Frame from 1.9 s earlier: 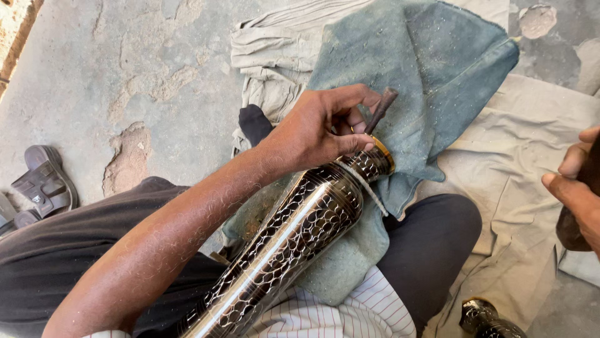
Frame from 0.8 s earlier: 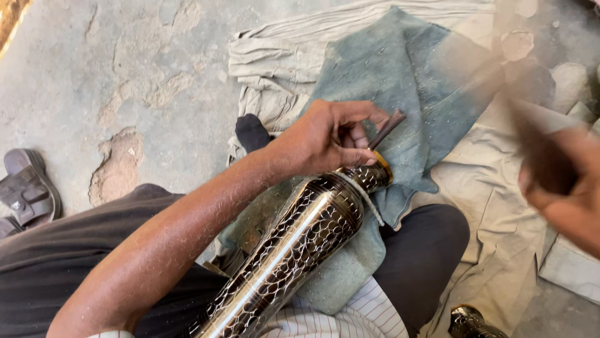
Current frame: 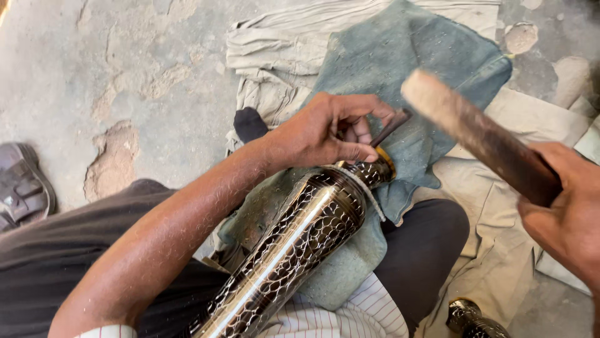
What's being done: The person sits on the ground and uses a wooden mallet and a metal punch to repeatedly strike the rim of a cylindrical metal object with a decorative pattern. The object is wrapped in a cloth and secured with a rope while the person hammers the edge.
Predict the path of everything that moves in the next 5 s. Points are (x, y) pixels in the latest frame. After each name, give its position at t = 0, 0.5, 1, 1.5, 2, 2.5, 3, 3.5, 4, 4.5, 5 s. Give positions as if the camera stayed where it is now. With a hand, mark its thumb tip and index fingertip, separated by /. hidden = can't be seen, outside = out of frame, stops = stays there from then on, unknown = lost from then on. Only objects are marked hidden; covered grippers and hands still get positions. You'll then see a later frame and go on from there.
wooden mallet stick: (483, 139) (586, 181) (591, 104) (536, 120) (565, 123) (462, 125) (476, 129) (482, 185) (541, 180) (539, 243) (464, 206)
metal punch: (388, 130) (395, 126) (392, 122) (401, 140) (405, 143) (407, 146) (407, 147) (407, 151) (407, 151) (413, 157) (412, 161)
left hand: (377, 159)/(397, 116) (383, 155)/(403, 113) (383, 155)/(400, 107) (388, 163)/(414, 128) (390, 166)/(416, 126) (399, 169)/(424, 131) (395, 169)/(416, 127) (396, 171)/(424, 135) (392, 169)/(422, 138) (395, 176)/(420, 149) (394, 174)/(428, 149)
right hand: (515, 185)/(521, 154) (544, 187)/(562, 165) (531, 170)/(556, 134) (509, 187)/(532, 156) (499, 189)/(523, 153) (483, 184)/(496, 149) (480, 200)/(495, 169) (496, 229)/(521, 202) (494, 237)/(519, 214) (474, 242)/(506, 224) (452, 254)/(476, 233)

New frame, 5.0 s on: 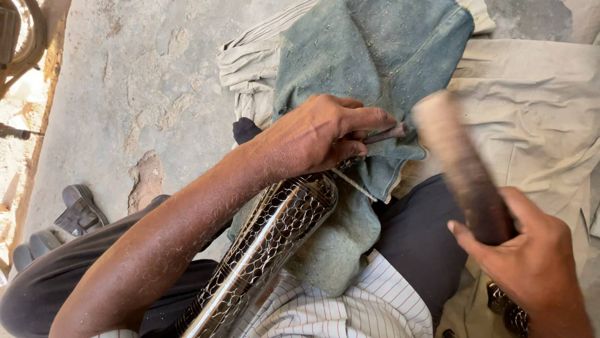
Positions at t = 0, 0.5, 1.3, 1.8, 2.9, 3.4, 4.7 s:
wooden mallet stick: (467, 174) (454, 178) (545, 217) (460, 180) (449, 216) hidden hidden
metal punch: (384, 135) (383, 138) (386, 134) (384, 137) (318, 136) (156, 269) (221, 225)
black and gold patterned metal vase: (269, 238) (269, 238) (269, 238) (269, 238) (269, 238) (260, 246) (272, 232)
left hand: (370, 151)/(398, 120) (370, 151)/(398, 122) (373, 149)/(403, 118) (374, 150)/(399, 121) (309, 154)/(328, 132) (174, 279)/(170, 265) (232, 250)/(229, 239)
right hand: (462, 226)/(485, 200) (452, 224)/(472, 215) (483, 209)/(507, 202) (457, 230)/(478, 217) (417, 227)/(442, 203) (355, 236)/(366, 194) (367, 178)/(369, 160)

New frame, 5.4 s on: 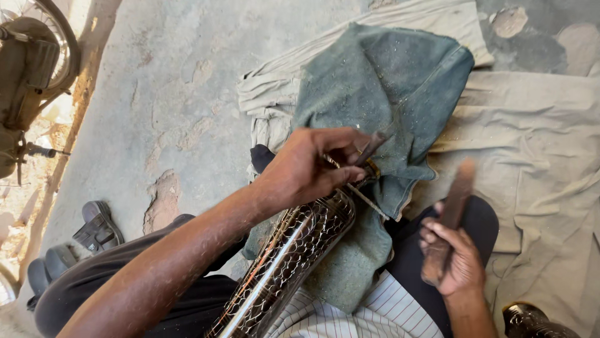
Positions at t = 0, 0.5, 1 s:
wooden mallet stick: (449, 222) (531, 199) (484, 154)
metal punch: (368, 152) (377, 149) (384, 152)
left hand: (360, 174)/(373, 145) (372, 170)/(392, 134) (378, 166)/(399, 135)
right hand: (436, 221)/(435, 197) (469, 228)/(491, 215) (491, 208)/(499, 178)

